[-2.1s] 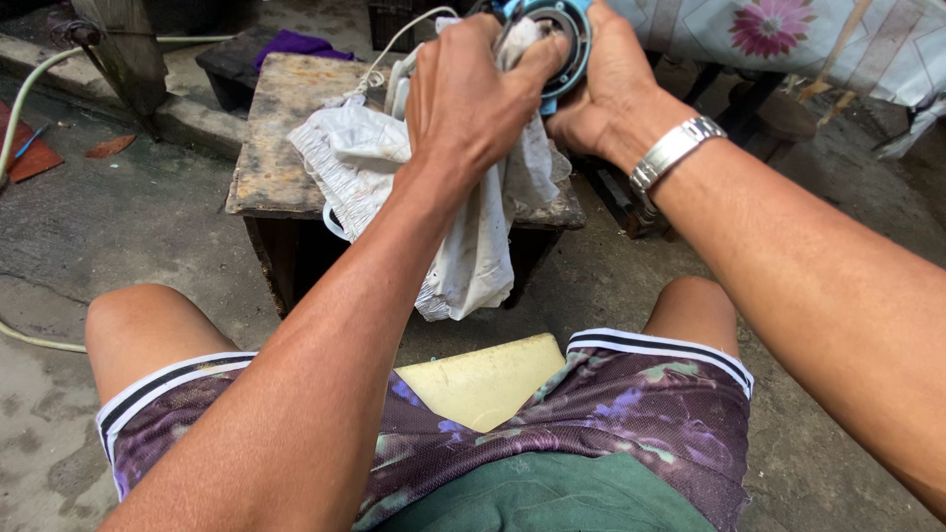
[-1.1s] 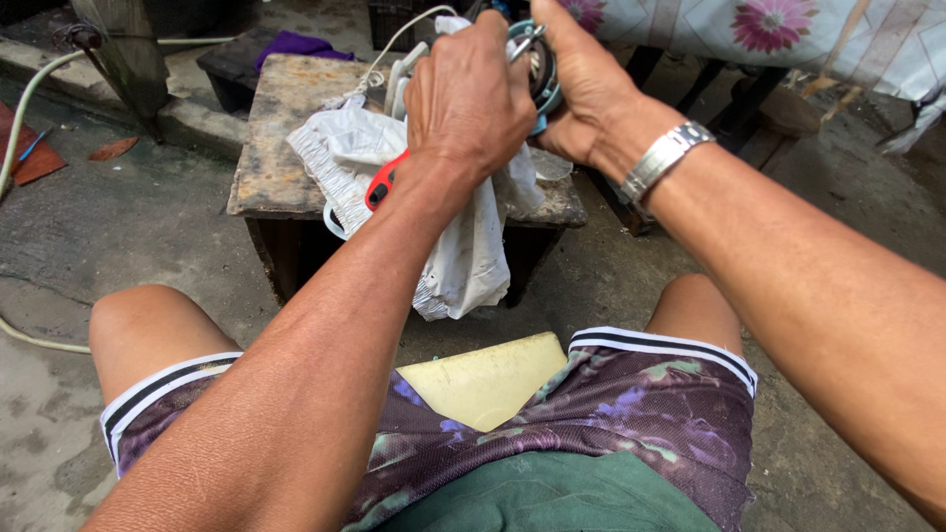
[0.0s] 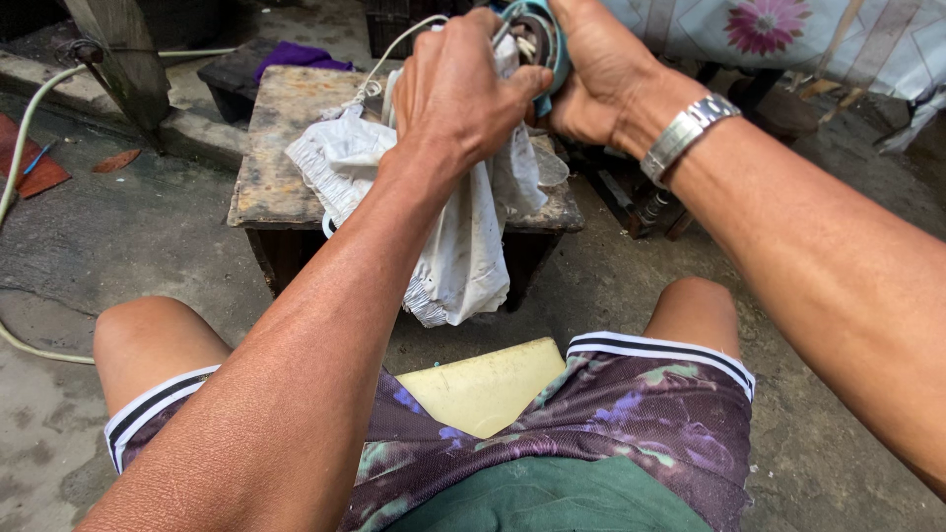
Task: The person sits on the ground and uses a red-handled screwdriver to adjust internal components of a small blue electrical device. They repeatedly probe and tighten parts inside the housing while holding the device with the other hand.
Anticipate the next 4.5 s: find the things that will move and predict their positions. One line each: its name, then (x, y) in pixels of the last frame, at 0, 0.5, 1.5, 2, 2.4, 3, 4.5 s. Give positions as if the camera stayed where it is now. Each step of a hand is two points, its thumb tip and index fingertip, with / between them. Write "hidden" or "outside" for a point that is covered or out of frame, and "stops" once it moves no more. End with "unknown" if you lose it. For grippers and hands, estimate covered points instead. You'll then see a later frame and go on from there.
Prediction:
blue round motor housing with white wire: (541, 47) (541, 54) (523, 65) (514, 47) (527, 41) (541, 56) (533, 30)
white cloth rag: (458, 229) (455, 227) (382, 345) stops
dark brown ring: (529, 43) (529, 44) (514, 55) (511, 39) (515, 32) (528, 49) (525, 19)
left hand: (535, 76)/(503, 40) (515, 68)/(500, 31) (523, 71)/(494, 29) (521, 80)/(499, 22) (527, 62)/(505, 3) (525, 82)/(513, 38) (546, 46)/(513, 13)
right hand: outside/(495, 35) outside/(495, 39) outside/(479, 51) outside/(473, 38) outside/(483, 21) outside/(492, 47) outside

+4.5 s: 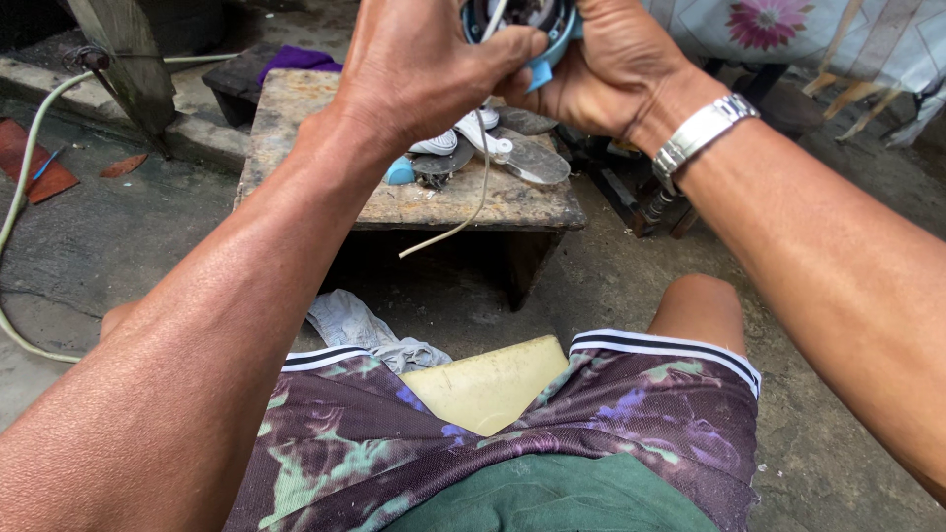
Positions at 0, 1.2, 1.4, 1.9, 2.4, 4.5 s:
blue round motor housing with white wire: (532, 24) (549, 23) (549, 24) (555, 19) (553, 23) hidden
left hand: (544, 39)/(512, 6) (532, 5)/outside (519, 11)/(502, 11) (532, 4)/outside (521, 14)/(523, 15) (476, 22)/(463, 31)

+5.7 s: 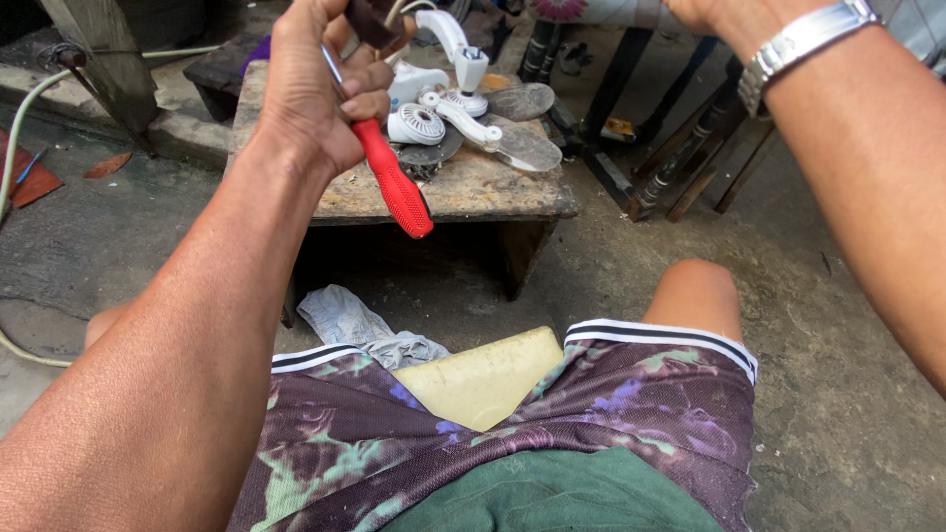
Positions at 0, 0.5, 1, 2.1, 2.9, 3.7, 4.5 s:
blue round motor housing with white wire: hidden hidden hidden (529, 122) (527, 106) (526, 120) (552, 117)
red-handled screwdriver: (380, 155) (384, 159) (393, 165) (338, 258) (330, 253) (318, 259) hidden
dark brown ring: (375, 19) (372, 25) (385, 36) (378, 160) (381, 159) (368, 161) (391, 177)
left hand: outside/(374, 24) outside/(376, 44) (362, 2)/(384, 57) (401, 176)/(374, 174) (395, 177)/(362, 171) (380, 173)/(351, 174) (528, 85)/(515, 99)

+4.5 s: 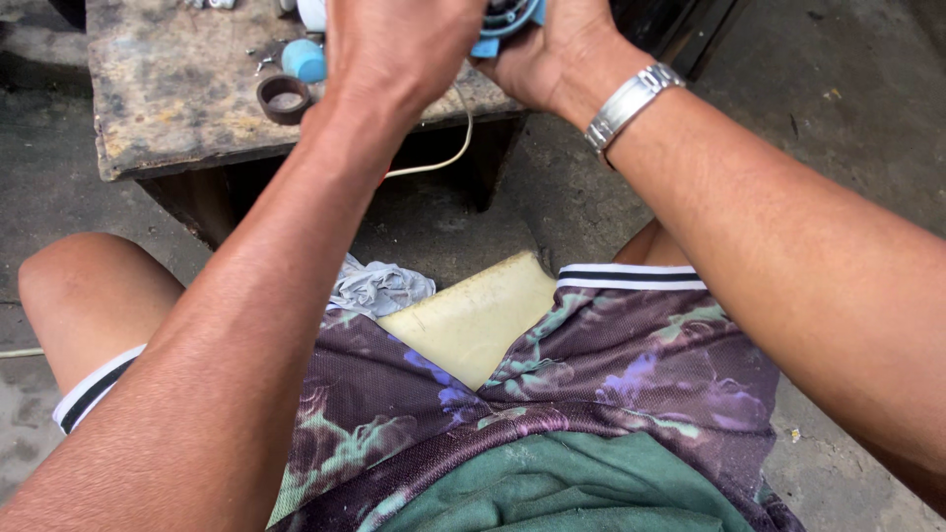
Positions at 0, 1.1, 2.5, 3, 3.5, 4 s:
blue round motor housing with white wire: (506, 18) outside outside outside stops

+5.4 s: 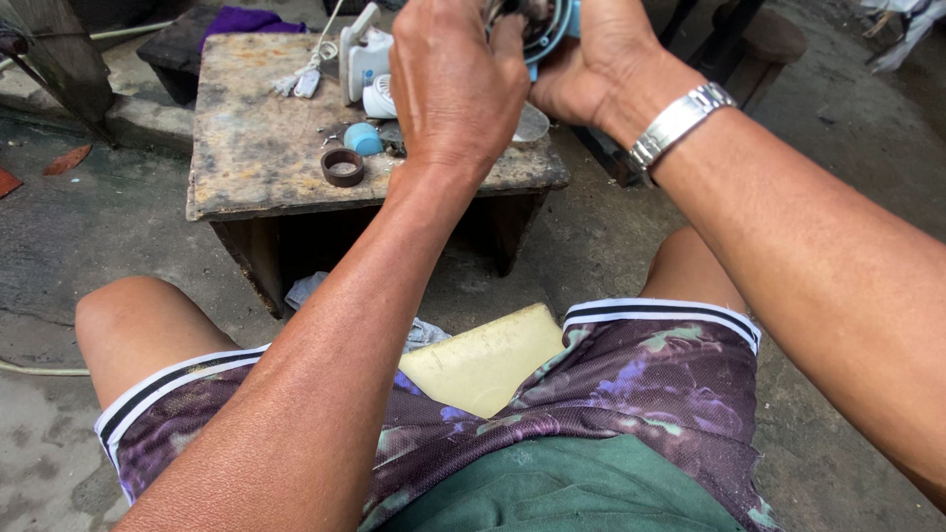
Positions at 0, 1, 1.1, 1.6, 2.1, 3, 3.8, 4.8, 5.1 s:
blue round motor housing with white wire: (544, 25) (576, 14) (574, 14) (559, 21) (569, 20) (552, 23) (554, 18) (543, 23) (540, 29)
red-handled screwdriver: hidden (431, 169) (425, 170) hidden hidden hidden (450, 201) (435, 196) (435, 208)
left hand: (510, 14)/(504, 5) (541, 14)/(535, 16) (541, 9)/(531, 1) outside/(510, 2) outside/(529, 1) outside/(496, 3) outside outside/(481, 17) outside/(482, 28)

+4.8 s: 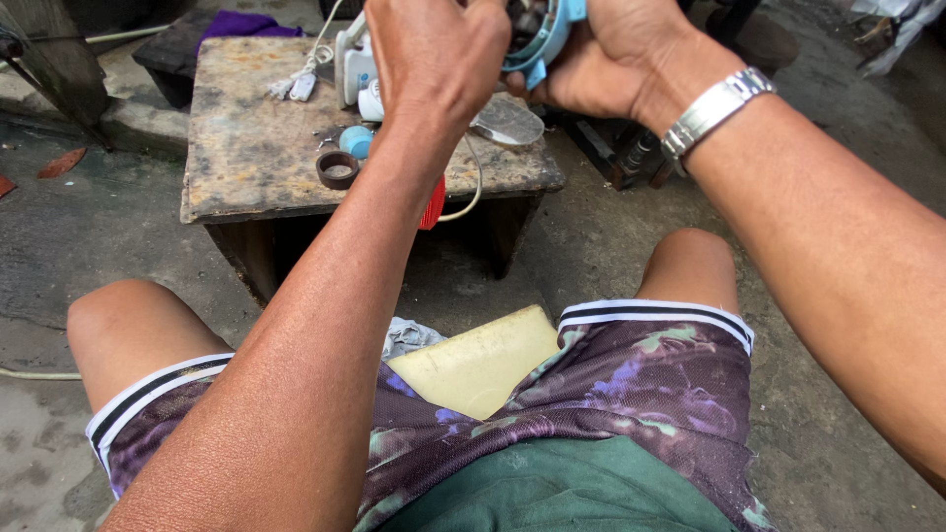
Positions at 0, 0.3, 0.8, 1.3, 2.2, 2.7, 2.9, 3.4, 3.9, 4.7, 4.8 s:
blue round motor housing with white wire: (540, 30) (537, 36) (536, 38) (543, 39) (541, 34) (548, 29) (547, 28) (562, 22) stops
left hand: outside/(479, 23) outside/(480, 34) outside/(471, 47) (492, 8)/(481, 43) outside/(476, 51) outside/(475, 37) outside/(477, 40) outside/(507, 6) outside/(515, 7) (512, 11)/outside (521, 10)/(509, 1)
right hand: outside outside/(491, 6) outside/(494, 6) outside/(514, 16) outside/(510, 26) outside/(529, 18) outside/(523, 6) outside outside outside outside

